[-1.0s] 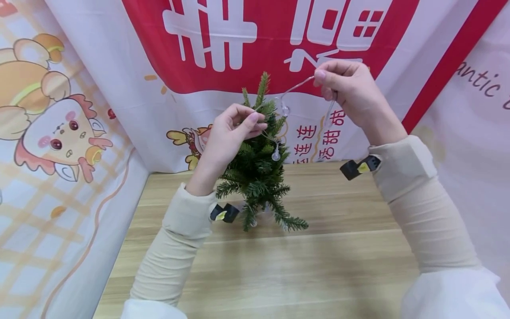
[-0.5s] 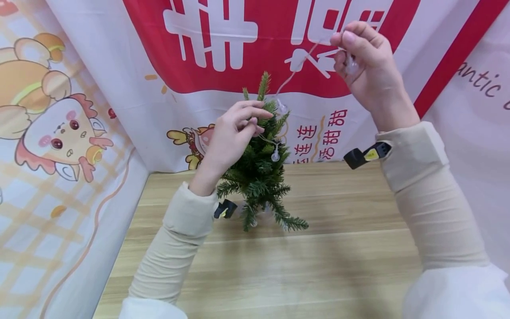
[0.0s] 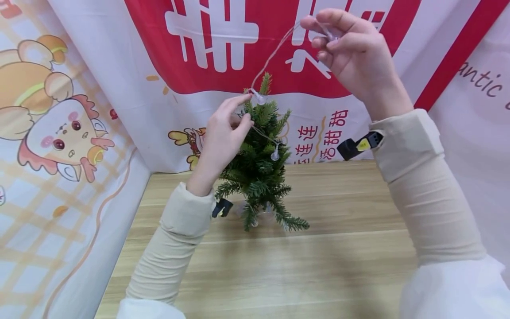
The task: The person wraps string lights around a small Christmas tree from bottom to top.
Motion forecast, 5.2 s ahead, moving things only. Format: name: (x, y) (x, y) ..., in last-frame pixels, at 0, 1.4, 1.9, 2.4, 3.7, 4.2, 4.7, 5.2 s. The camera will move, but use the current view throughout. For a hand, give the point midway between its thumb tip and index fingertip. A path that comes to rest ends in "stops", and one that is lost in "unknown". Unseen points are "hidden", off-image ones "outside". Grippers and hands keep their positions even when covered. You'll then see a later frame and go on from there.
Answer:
string lights with clear bulbs: (260, 99) (242, 124) (242, 121) (244, 120) (251, 129) (251, 129) (255, 131) (255, 132)
left hand: (247, 105) (219, 108) (223, 108) (226, 106) (223, 107) (223, 108) stops
right hand: (316, 28) (282, 64) (291, 77) (300, 87) (276, 68) (270, 75) (272, 103) (270, 109)

